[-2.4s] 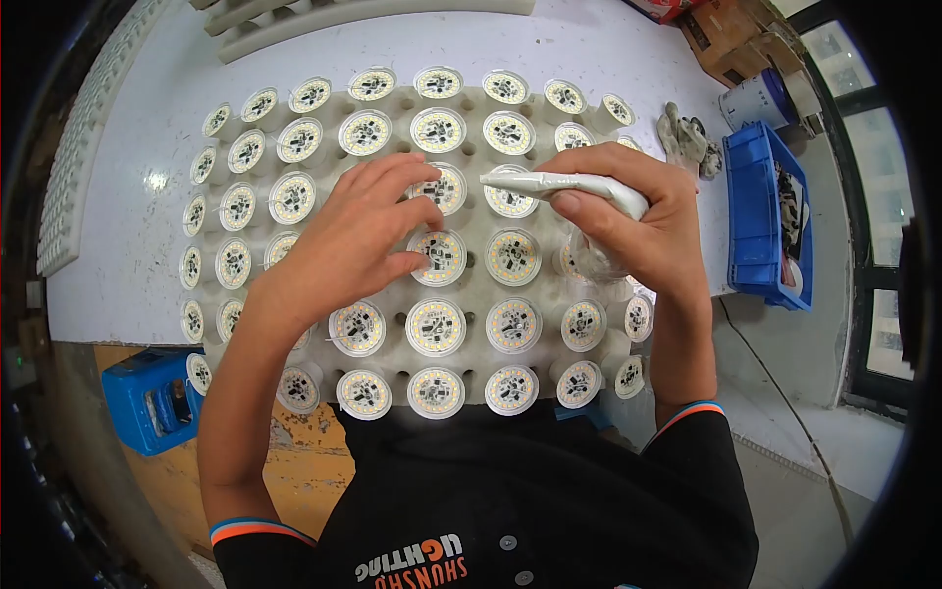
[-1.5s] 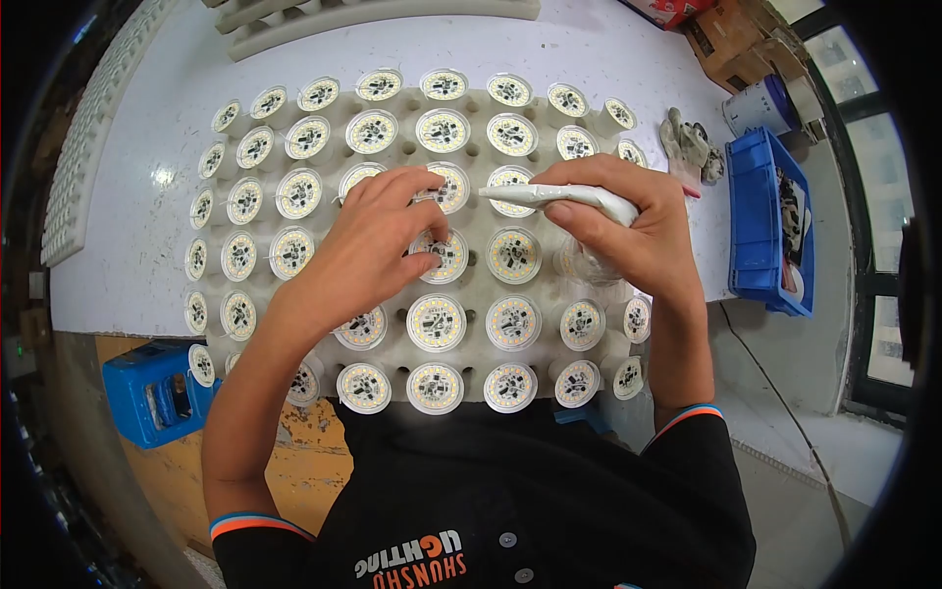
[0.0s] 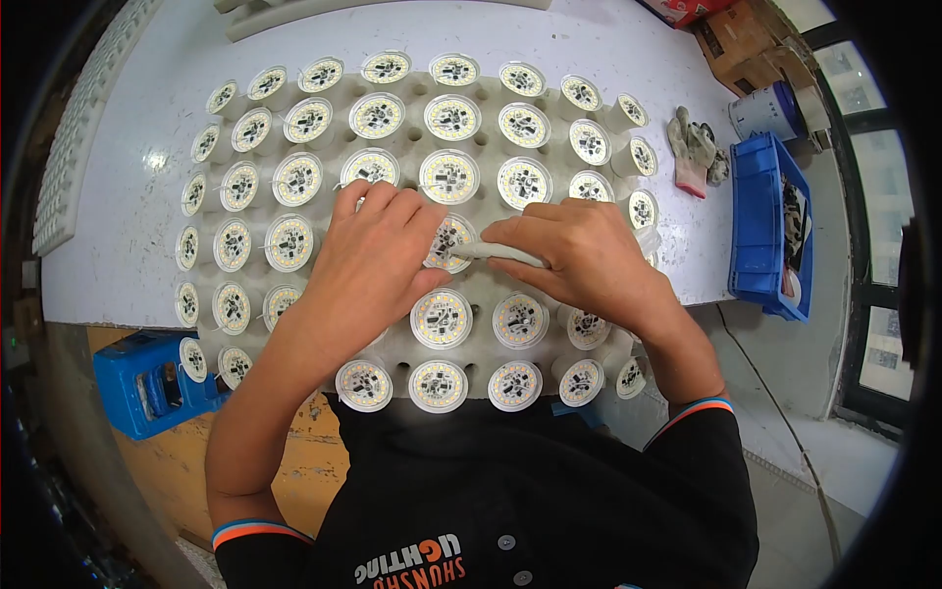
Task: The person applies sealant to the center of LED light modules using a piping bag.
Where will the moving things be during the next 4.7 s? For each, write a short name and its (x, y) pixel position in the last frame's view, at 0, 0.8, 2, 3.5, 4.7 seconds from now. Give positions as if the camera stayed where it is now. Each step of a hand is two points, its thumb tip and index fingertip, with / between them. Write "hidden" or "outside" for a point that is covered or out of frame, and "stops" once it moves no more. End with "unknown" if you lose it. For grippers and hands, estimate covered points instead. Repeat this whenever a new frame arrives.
white sealant piping bag: (518, 258) (513, 260) (575, 259) (562, 264) (543, 298)
left hand: (433, 278)/(444, 213) (433, 278)/(444, 213) (425, 337)/(439, 309) (416, 329)/(442, 306) (402, 349)/(411, 315)
right hand: (499, 269)/(501, 240) (497, 269)/(495, 247) (541, 269)/(533, 241) (533, 279)/(528, 250) (515, 313)/(503, 282)

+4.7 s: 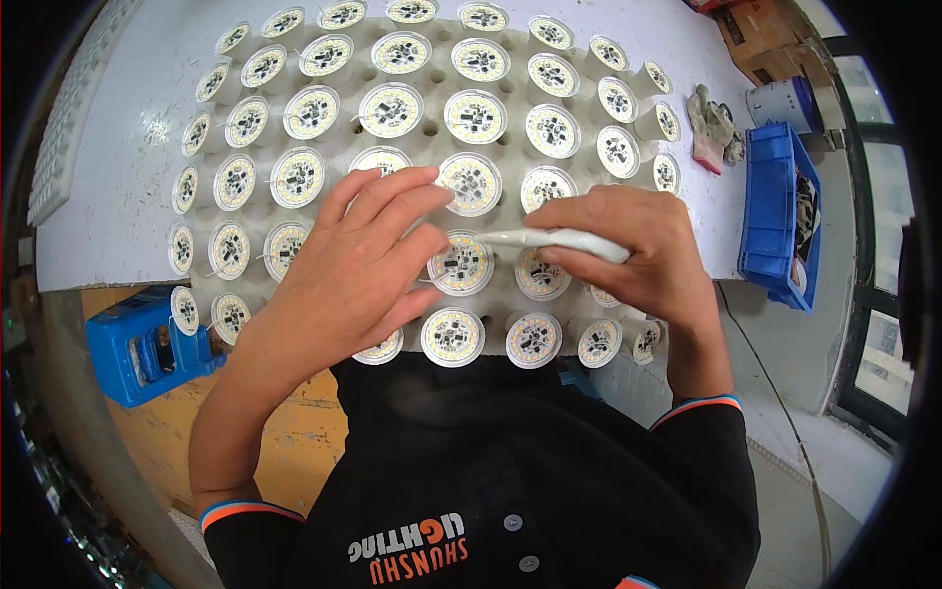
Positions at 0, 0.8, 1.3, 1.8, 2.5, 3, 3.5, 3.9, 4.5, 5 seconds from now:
white sealant piping bag: (580, 241) (533, 287) (533, 288) (533, 288) (579, 266) (596, 262) (598, 250) (686, 208) (700, 219) (656, 229)
left hand: (419, 295)/(433, 255) (437, 297)/(466, 228) unknown
right hand: (548, 257)/(539, 221) (527, 291)/(525, 270) (525, 290)/(523, 269) (525, 290)/(516, 267) (550, 277)/(540, 244) (561, 273)/(560, 242) (565, 258)/(561, 225) (647, 209)/(652, 175) (653, 224)/(671, 181) (612, 234)/(620, 199)

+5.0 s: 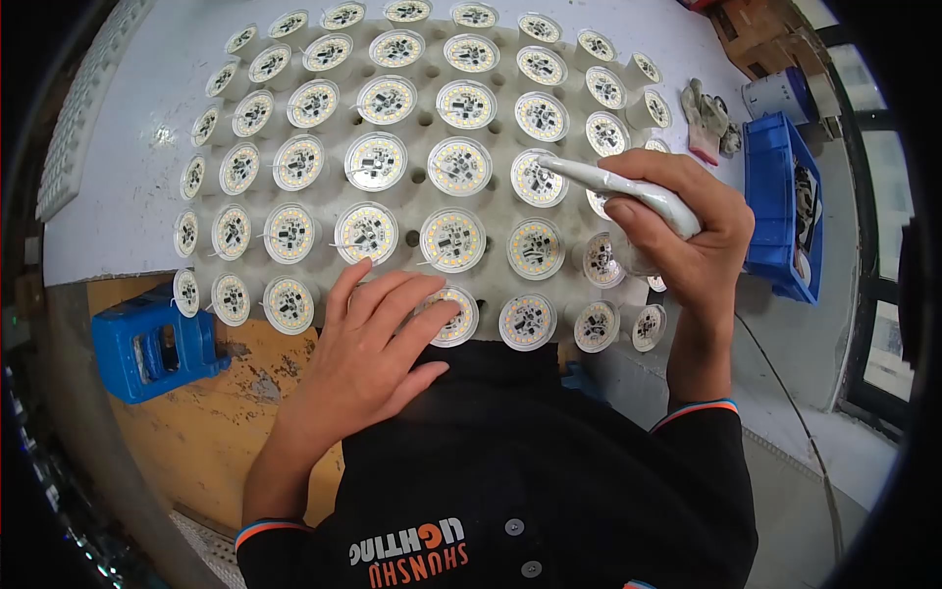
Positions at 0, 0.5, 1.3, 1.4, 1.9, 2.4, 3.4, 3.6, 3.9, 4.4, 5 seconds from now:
white sealant piping bag: (648, 196) (617, 191) (591, 150) (589, 150) (610, 119) (561, 84) (491, 134) (470, 168) (457, 203) (440, 203) (434, 211)
left hand: (428, 359)/(448, 310) (428, 335)/(433, 315) (453, 333)/(448, 327) (460, 330)/(457, 322) (463, 320)/(452, 303) (415, 292)/(415, 271) (370, 275)/(353, 187) (373, 259)/(356, 185) (370, 256)/(363, 207) (373, 259)/(364, 240) (375, 263)/(366, 246)
right hand: (605, 204)/(609, 167) (585, 209)/(585, 169) (564, 169)/(559, 129) (562, 168)/(555, 127) (603, 131)/(589, 105) (536, 101)/(529, 65) (482, 163)/(455, 108) (476, 194)/(437, 138) (469, 223)/(439, 176) (451, 215)/(427, 178) (455, 214)/(438, 189)

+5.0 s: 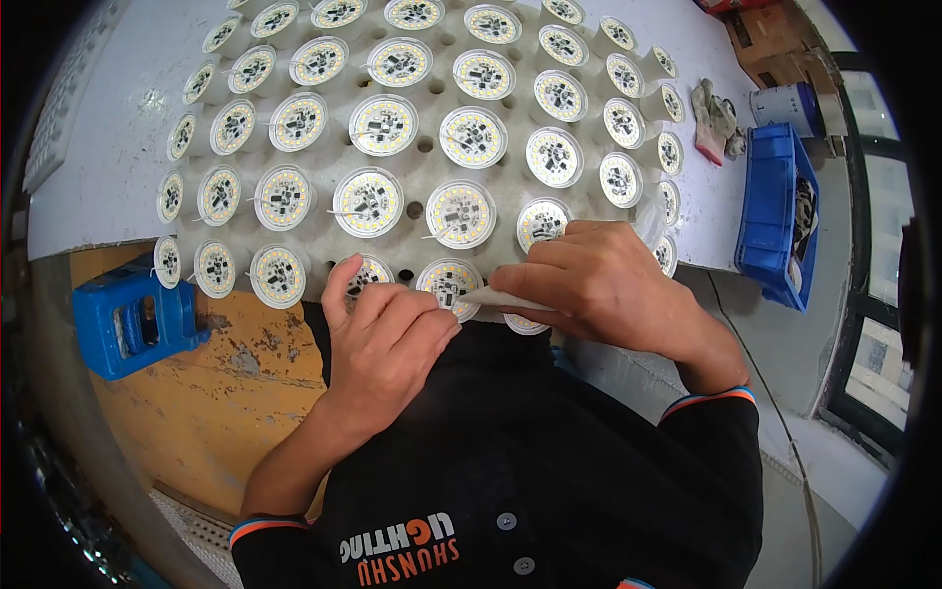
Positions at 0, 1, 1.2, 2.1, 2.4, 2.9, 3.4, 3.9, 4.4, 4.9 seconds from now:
white sealant piping bag: (518, 300) (519, 299) (538, 290) (706, 203) (682, 185) (748, 271) (659, 384) (687, 354) (687, 340) (642, 347)
foam tray of LED modules: (434, 97) (434, 97) (434, 97) (444, 91) (442, 95) (434, 126) stops
left hand: (447, 331)/(445, 323) (447, 330)/(448, 325) (449, 332)/(450, 322) (526, 377)/(518, 323) (506, 362)/(499, 329) (529, 405)/(535, 375) (599, 419)/(590, 362) (534, 324)/(559, 294) (527, 310)/(542, 306) (502, 330)/(515, 295)
right hand: (535, 303)/(524, 282) (531, 302)/(531, 283) (538, 297)/(525, 272) (745, 187)/(745, 166) (715, 163)/(715, 145) (796, 245)/(794, 223) (695, 404)/(659, 293) (696, 376)/(669, 277) (682, 349)/(667, 295) (618, 364)/(629, 318)

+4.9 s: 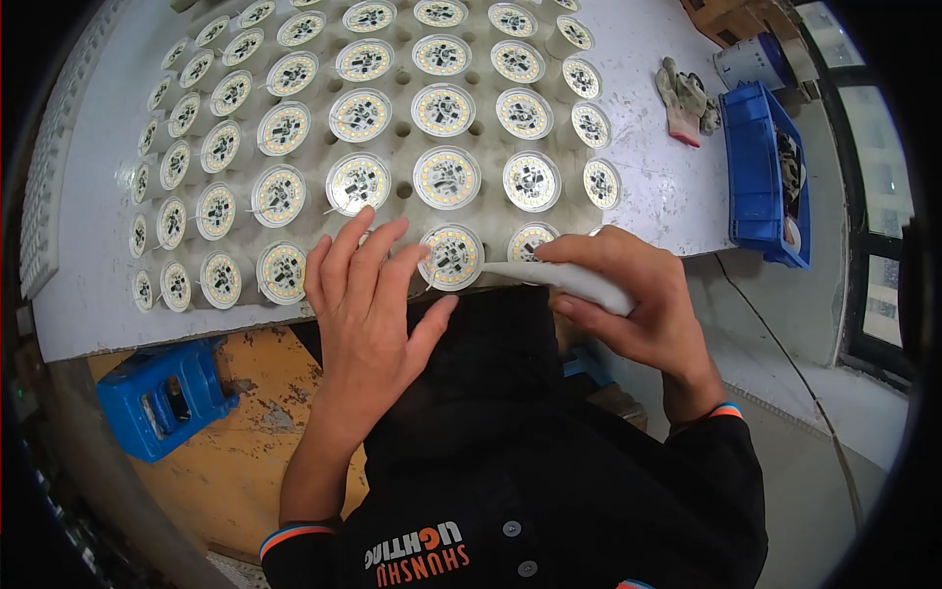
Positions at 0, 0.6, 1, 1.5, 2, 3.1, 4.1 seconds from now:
white sealant piping bag: (577, 283) (527, 285) (528, 288) (530, 288) (530, 288) (568, 261) (619, 208)
left hand: (428, 302)/(421, 256) (450, 297)/(430, 237) (447, 296)/(433, 234) unknown
right hand: (557, 311)/(548, 250) (515, 301)/(506, 259) (515, 301)/(507, 264) (516, 299)/(505, 264) (515, 298)/(511, 269) (550, 278)/(533, 236) (593, 220)/(583, 172)

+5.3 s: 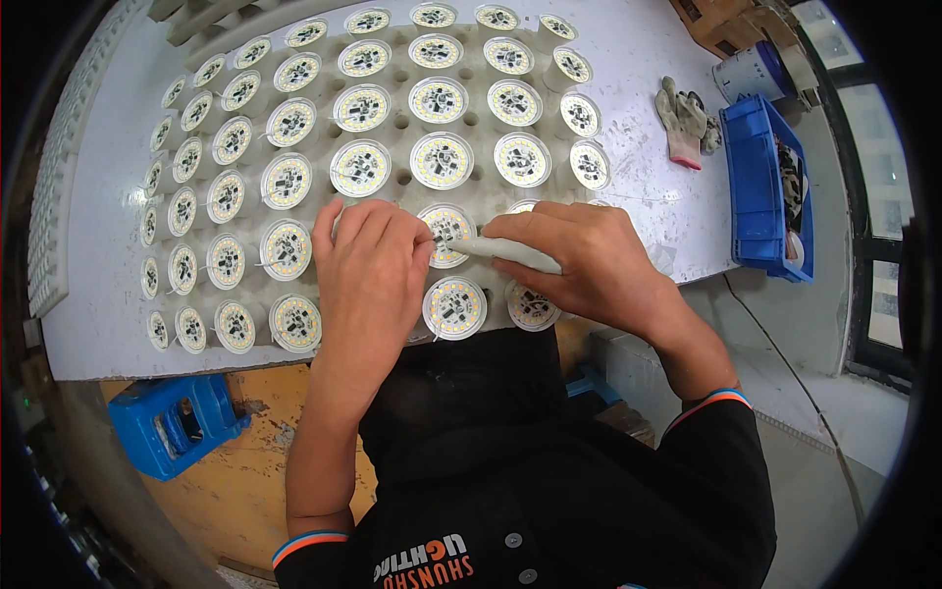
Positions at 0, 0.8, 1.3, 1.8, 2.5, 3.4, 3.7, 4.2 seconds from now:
white sealant piping bag: (518, 253) (520, 246) (509, 249) (508, 250) (508, 249) (509, 249) (535, 224) (546, 224)
left hand: (424, 247)/(419, 236) (427, 241)/(419, 232) (426, 243)/(420, 234) (427, 243)/(419, 234) (425, 244)/(420, 235) (426, 245)/(420, 236) (420, 232)/(416, 221) (434, 168)/(437, 148)
right hand: (510, 265)/(497, 234) (508, 260)/(501, 227) (500, 265)/(491, 230) (500, 263)/(492, 234) (501, 261)/(494, 235) (498, 261)/(499, 238) (514, 240)/(502, 208) (523, 240)/(513, 202)

